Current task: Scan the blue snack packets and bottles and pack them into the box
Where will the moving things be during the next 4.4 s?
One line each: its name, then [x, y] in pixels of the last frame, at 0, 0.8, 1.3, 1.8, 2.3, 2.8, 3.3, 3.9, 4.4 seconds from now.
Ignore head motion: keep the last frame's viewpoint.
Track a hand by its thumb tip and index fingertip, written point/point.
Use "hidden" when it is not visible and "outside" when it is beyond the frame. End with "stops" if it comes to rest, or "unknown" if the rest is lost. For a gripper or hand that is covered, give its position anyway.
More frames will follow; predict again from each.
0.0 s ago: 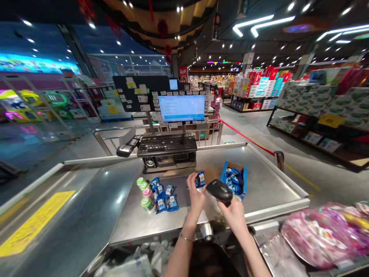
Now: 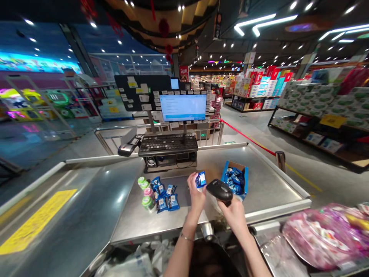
black handheld barcode scanner: [220, 192] [212, 194] [205, 196] [223, 189] [254, 183] [254, 185] [245, 189] [219, 197] [216, 192]
blue snack packet: [200, 180] [193, 183] [169, 192] [171, 189] stops
blue snack packet: hidden hidden hidden hidden hidden hidden [218, 178] [200, 185] [191, 184]
left hand: [204, 185]/[198, 175] [194, 187]/[193, 180] [171, 194]/[164, 188] [207, 190]/[208, 182] [229, 176]/[232, 175] [240, 175]/[243, 179] [215, 178]/[215, 177] [197, 185]/[202, 183] [191, 185]/[189, 182]
right hand: [220, 198]/[220, 196] [212, 200]/[213, 198] [203, 200]/[205, 201] [219, 192]/[220, 191] [249, 185]/[246, 188] [250, 185]/[246, 189] [242, 194]/[240, 193] [219, 204]/[219, 203] [214, 199]/[215, 195]

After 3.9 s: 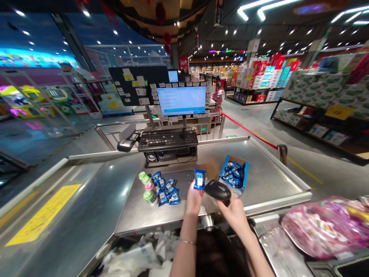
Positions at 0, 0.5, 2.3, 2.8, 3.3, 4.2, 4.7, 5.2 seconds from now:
black handheld barcode scanner: [218, 191] [215, 186] hidden [249, 182] [226, 186] [213, 188] [252, 181] [272, 179]
blue snack packet: [199, 179] [190, 178] hidden hidden hidden hidden hidden hidden
blue snack packet: hidden hidden [236, 163] [226, 170] [210, 174] [158, 184] hidden hidden
left hand: [196, 179]/[201, 177] [190, 180]/[188, 176] [234, 162]/[235, 159] [225, 172]/[226, 163] [207, 178]/[210, 168] [164, 184]/[160, 184] [225, 181]/[230, 175] [238, 174]/[237, 167]
right hand: [218, 198]/[218, 197] [213, 193]/[214, 189] unknown

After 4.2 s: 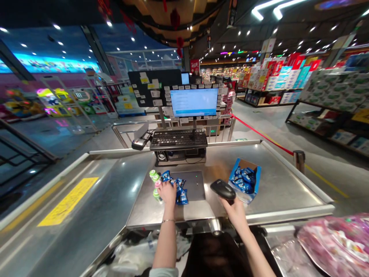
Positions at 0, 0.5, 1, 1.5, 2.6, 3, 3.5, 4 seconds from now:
black handheld barcode scanner: [223, 190] [266, 186] [288, 186] [281, 185] [250, 189] [240, 190] [232, 190] [232, 190]
blue snack packet: hidden hidden hidden hidden [215, 180] [208, 175] [214, 177] [205, 185]
left hand: [173, 183]/[169, 182] [236, 184]/[240, 179] [249, 178]/[248, 171] [245, 171]/[246, 170] [210, 177]/[212, 177] [206, 176]/[207, 175] [211, 176]/[213, 172] [201, 179]/[203, 179]
right hand: [222, 196]/[222, 194] [255, 187]/[253, 197] [277, 185]/[272, 198] [273, 185]/[269, 197] [244, 192]/[242, 193] [238, 197]/[238, 197] [234, 198]/[233, 194] [232, 196]/[232, 194]

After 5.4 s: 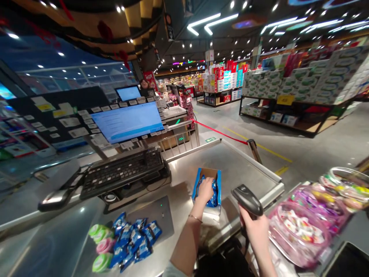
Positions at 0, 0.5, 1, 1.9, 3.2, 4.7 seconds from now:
black handheld barcode scanner: [247, 199] [243, 199] [230, 205] [195, 224] [177, 238] [232, 201]
blue snack packet: hidden hidden [195, 195] [171, 210] [129, 240] hidden
left hand: [212, 188]/[214, 179] [212, 186]/[212, 181] [189, 192]/[191, 187] [159, 212]/[167, 202] [138, 243]/[133, 234] [211, 190]/[209, 181]
right hand: [239, 204]/[239, 205] [235, 203]/[236, 203] [224, 210]/[225, 209] [196, 238]/[196, 226] [173, 251]/[177, 242] [226, 205]/[229, 216]

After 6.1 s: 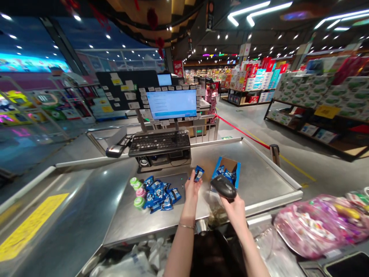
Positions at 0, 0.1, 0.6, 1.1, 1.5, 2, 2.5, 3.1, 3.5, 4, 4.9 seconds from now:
black handheld barcode scanner: [224, 188] [222, 189] [210, 191] [246, 183] [252, 184] [249, 184] [254, 186] [218, 192] [214, 193] [210, 194] [241, 184]
blue snack packet: [198, 174] [189, 176] [175, 195] [177, 195] [177, 195] [177, 195] [177, 195] [177, 195] [177, 195] hidden hidden
blue snack packet: hidden hidden hidden hidden hidden hidden [228, 171] [199, 182] [196, 182] [169, 185] hidden
left hand: [195, 172]/[196, 175] [186, 176]/[185, 178] [176, 191]/[174, 189] [225, 181]/[229, 175] [230, 183]/[229, 177] [226, 187]/[226, 178] [229, 173]/[227, 168] [197, 181]/[200, 178] [193, 181]/[197, 178] [173, 185]/[170, 181] [219, 179]/[223, 175]
right hand: [221, 194]/[223, 190] [219, 196]/[220, 191] [209, 198]/[209, 194] [239, 185]/[240, 185] [246, 185]/[246, 187] [245, 186]/[245, 190] [247, 188]/[248, 191] [218, 199]/[218, 195] [215, 201]/[215, 196] [208, 201]/[209, 198] [234, 185]/[233, 186]

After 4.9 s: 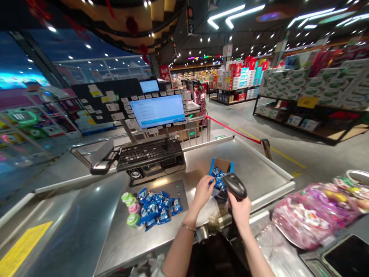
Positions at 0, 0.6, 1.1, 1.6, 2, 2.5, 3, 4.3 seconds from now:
black handheld barcode scanner: [235, 185] [244, 187] [243, 187] [224, 192] [218, 195] [214, 197] [213, 198] [242, 184]
blue snack packet: hidden hidden [218, 175] [204, 180] [194, 183] [195, 182] [189, 187] [180, 191]
left hand: [214, 183]/[217, 179] [217, 187]/[219, 187] [218, 172]/[218, 172] [203, 178]/[201, 175] [190, 179]/[199, 178] [191, 177]/[197, 176] [187, 183]/[187, 181] [216, 182]/[218, 174]
right hand: [228, 189]/[228, 189] [238, 190]/[238, 193] [239, 192]/[238, 190] [223, 200]/[223, 196] [219, 202]/[218, 199] [216, 205]/[215, 197] [212, 205]/[212, 201] [238, 188]/[237, 186]

